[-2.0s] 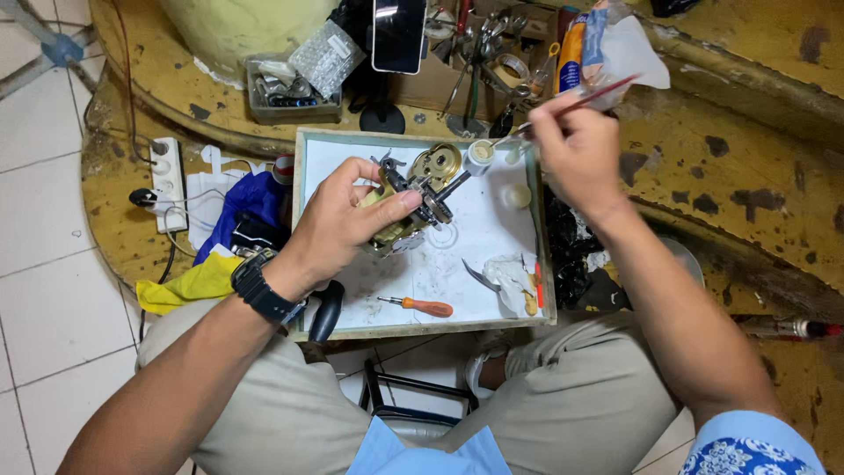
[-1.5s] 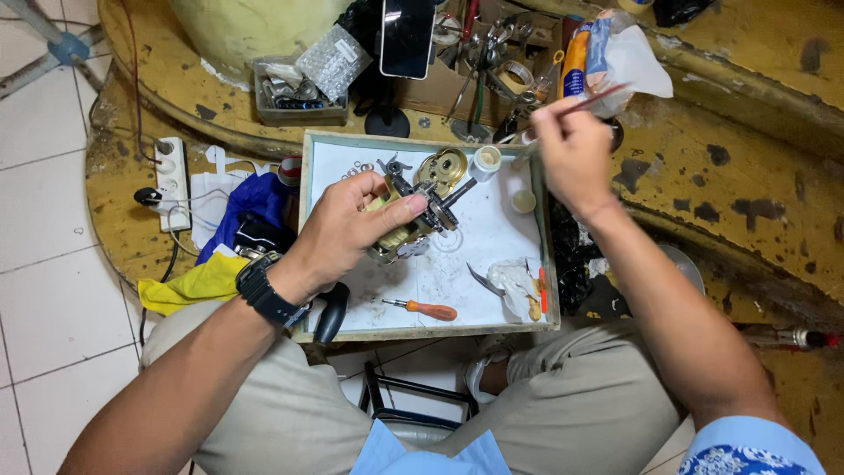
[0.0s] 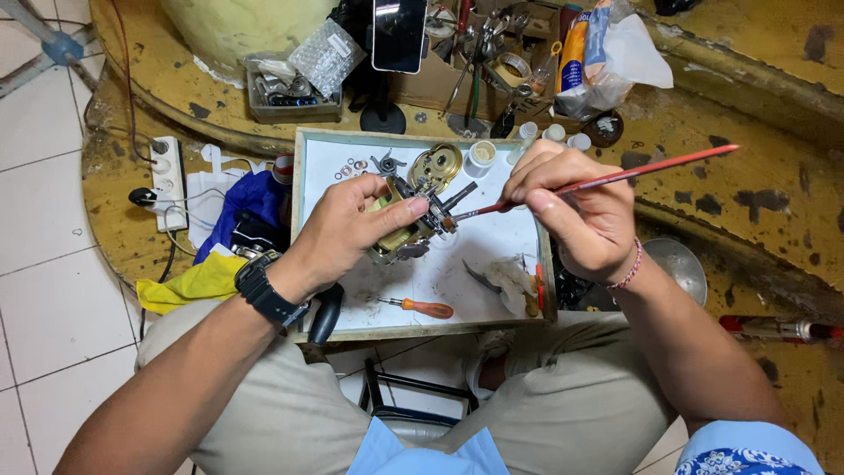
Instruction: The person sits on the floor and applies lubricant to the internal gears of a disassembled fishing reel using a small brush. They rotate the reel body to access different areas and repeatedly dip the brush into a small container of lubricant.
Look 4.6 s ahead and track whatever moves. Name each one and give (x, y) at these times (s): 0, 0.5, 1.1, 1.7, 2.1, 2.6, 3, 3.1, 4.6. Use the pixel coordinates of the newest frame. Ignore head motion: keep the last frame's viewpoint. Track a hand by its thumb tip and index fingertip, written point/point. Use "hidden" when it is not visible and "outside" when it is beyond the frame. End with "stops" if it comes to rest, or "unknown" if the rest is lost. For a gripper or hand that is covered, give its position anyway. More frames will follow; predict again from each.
thin red-handled paintbrush: (593, 182) (579, 164) (587, 168) (615, 107) (524, 129) (628, 82) (587, 148) (583, 149) (580, 161)
left hand: (411, 205)/(394, 215) (410, 207)/(389, 200) (406, 198)/(387, 199) (409, 193)/(379, 208) (397, 189)/(381, 202) (411, 194)/(379, 206) (416, 201)/(383, 197) (416, 201)/(384, 199) (415, 197)/(378, 216)
right hand: (530, 194)/(520, 203) (517, 177)/(508, 187) (534, 180)/(520, 189) (565, 106)/(562, 123) (499, 135)/(500, 139) (617, 68)/(603, 82) (561, 151)/(545, 162) (554, 153)/(539, 166) (541, 167)/(530, 176)

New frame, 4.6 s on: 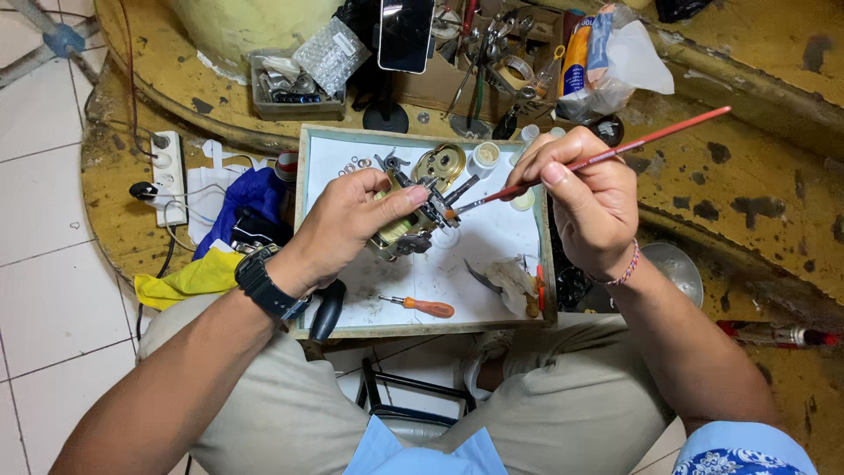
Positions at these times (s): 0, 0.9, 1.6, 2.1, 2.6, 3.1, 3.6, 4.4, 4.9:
gold fishing reel body with exposed gears: (402, 216) (403, 217) (400, 210) (397, 209) (402, 212) (406, 213) (404, 214) (400, 211) (410, 190)
thin red-handled paintbrush: (588, 162) (590, 161) (604, 108) (532, 128) (645, 110) (584, 154) (596, 165) (595, 150) (684, 134)
left hand: (421, 195)/(385, 213) (420, 193)/(370, 211) (412, 180)/(378, 199) (393, 178)/(383, 188) (399, 178)/(391, 202) (406, 186)/(396, 210) (403, 181)/(395, 204) (404, 176)/(398, 188) (373, 173)/(430, 171)
right hand: (549, 167)/(537, 176) (548, 166)/(537, 174) (563, 106)/(549, 123) (502, 139)/(506, 139) (658, 87)/(631, 108) (555, 151)/(537, 170) (554, 169)/(540, 185) (570, 148)/(551, 164) (684, 120)/(650, 126)

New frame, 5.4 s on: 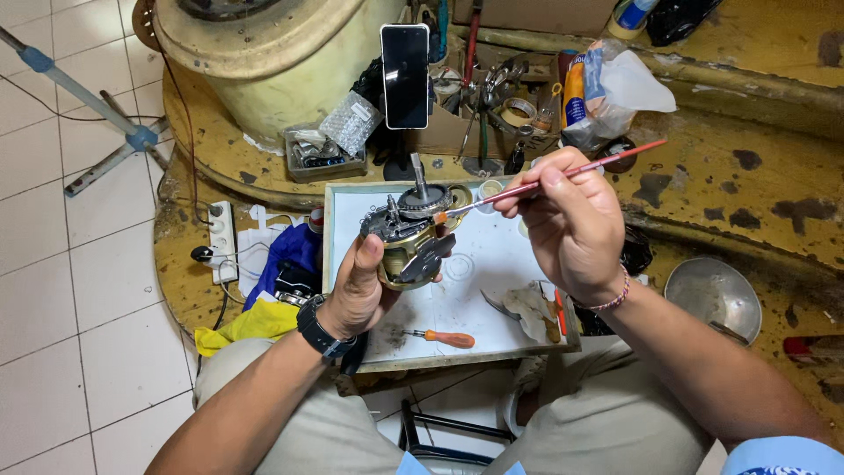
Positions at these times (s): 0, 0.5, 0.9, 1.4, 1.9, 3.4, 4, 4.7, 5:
gold fishing reel body with exposed gears: (411, 240) (408, 235) (426, 250) (437, 252) (443, 252) (439, 256) stops
thin red-handled paintbrush: (551, 181) (578, 176) (577, 176) (549, 181) (529, 196) (522, 185) (527, 191) (531, 196) (529, 202)
left hand: (380, 240)/(437, 226) (383, 249)/(405, 207) (450, 294)/(409, 221) (455, 292)/(425, 242) (458, 298)/(426, 233) (449, 302)/(428, 235) (454, 300)/(427, 233) (450, 303)/(432, 242) (446, 305)/(432, 236)
right hand: (546, 170)/(533, 181) (567, 170)/(557, 176) (538, 182)/(542, 177) (505, 193)/(520, 189) (469, 216)/(512, 193) (467, 227)/(521, 214) (464, 220)/(519, 212) (473, 228)/(525, 215) (478, 232)/(523, 221)

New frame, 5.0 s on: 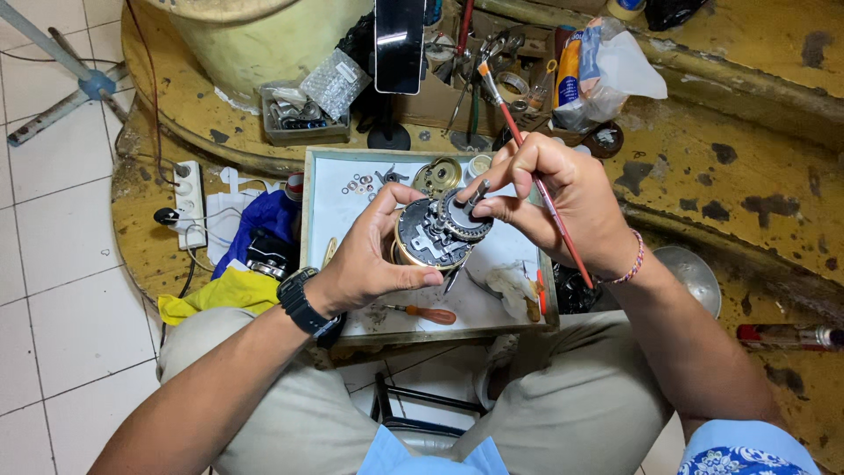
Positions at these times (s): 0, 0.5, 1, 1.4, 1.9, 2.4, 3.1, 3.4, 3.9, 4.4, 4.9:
gold fishing reel body with exposed gears: (434, 231) (431, 228) (431, 225) (411, 219) (410, 221) (414, 216) (430, 233) (433, 247) (433, 235) (429, 230) (422, 219)
thin red-handled paintbrush: (535, 175) (541, 169) (531, 151) (492, 171) (483, 188) (486, 198) (523, 189) (518, 197) (521, 194) (517, 196) (581, 168)
left hand: (438, 280)/(425, 207) (436, 275)/(420, 200) (438, 264)/(437, 206) (423, 256)/(425, 196) (422, 256)/(418, 195) (427, 245)/(418, 186) (424, 261)/(438, 221) (408, 262)/(443, 228) (423, 256)/(432, 216) (435, 263)/(426, 215) (419, 245)/(422, 207)
right hand: (478, 205)/(527, 195) (479, 195)/(527, 188) (478, 186)/(526, 171) (479, 192)/(466, 190) (468, 200)/(464, 195) (461, 195)/(468, 204) (477, 217)/(465, 195) (471, 223)/(462, 208) (465, 205)/(471, 193) (462, 192)/(470, 184) (567, 152)/(531, 109)

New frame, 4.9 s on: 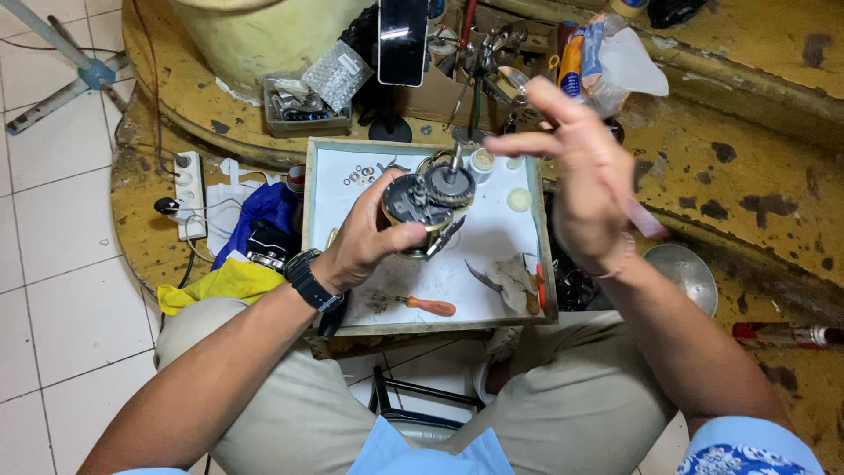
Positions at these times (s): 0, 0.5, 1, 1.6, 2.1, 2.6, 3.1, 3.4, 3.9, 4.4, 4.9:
gold fishing reel body with exposed gears: (425, 206) (414, 195) (406, 189) (411, 190) (409, 190) (410, 191) (410, 194) (409, 193) (425, 214) (423, 218) (421, 222)
thin red-handled paintbrush: (584, 153) (599, 199) (544, 219) (539, 194) (546, 161) (538, 174) (537, 161) (555, 146) (576, 153) (562, 165) (569, 169)
left hand: (421, 231)/(425, 194) (446, 232)/(398, 184) (442, 225)/(381, 184) (446, 226)/(387, 186) (440, 219)/(386, 181) (437, 217)/(391, 188) (435, 225)/(390, 188) (432, 230)/(386, 186) (430, 231)/(413, 203) (437, 243)/(413, 203) (437, 250)/(412, 206)
right hand: (570, 137)/(535, 94) (530, 193)/(527, 188) (474, 204)/(480, 201) (474, 183)/(476, 190) (488, 158)/(483, 177) (482, 167)/(482, 180) (487, 158)/(483, 174) (507, 139)/(502, 163) (539, 146)/(526, 163) (513, 170)/(504, 183) (521, 167)/(513, 179)

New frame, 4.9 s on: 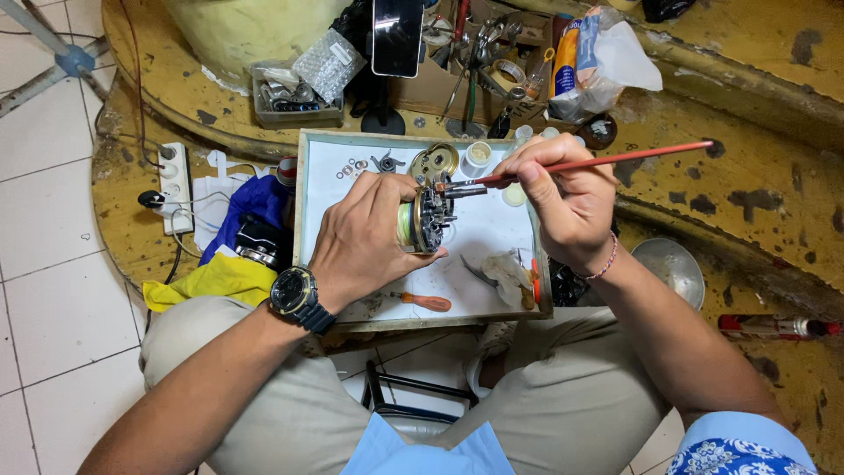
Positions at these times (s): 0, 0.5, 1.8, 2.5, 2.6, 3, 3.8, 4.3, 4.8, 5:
gold fishing reel body with exposed gears: (419, 218) (418, 216) (426, 218) (413, 200) (408, 190) (396, 185) (401, 191) (404, 185) (407, 196) (399, 194)
thin red-handled paintbrush: (572, 165) (568, 177) (587, 146) (612, 100) (616, 96) (640, 100) (601, 154) (589, 174) (583, 146) (600, 108)
left hand: (435, 247)/(410, 201) (438, 245)/(406, 198) (400, 231)/(417, 206) (435, 244)/(400, 186) (417, 233)/(400, 178) (354, 179)/(408, 184) (419, 239)/(406, 171) (409, 212)/(403, 173) (431, 168)/(430, 172) (421, 181)/(401, 176)
right hand: (524, 163)/(514, 175) (509, 181)/(502, 193) (535, 146)/(528, 161) (600, 82)/(585, 100) (603, 79)/(586, 97) (618, 86)/(611, 98) (573, 139)/(561, 154) (547, 166)/(543, 173) (532, 136)/(520, 152) (547, 108)/(544, 121)

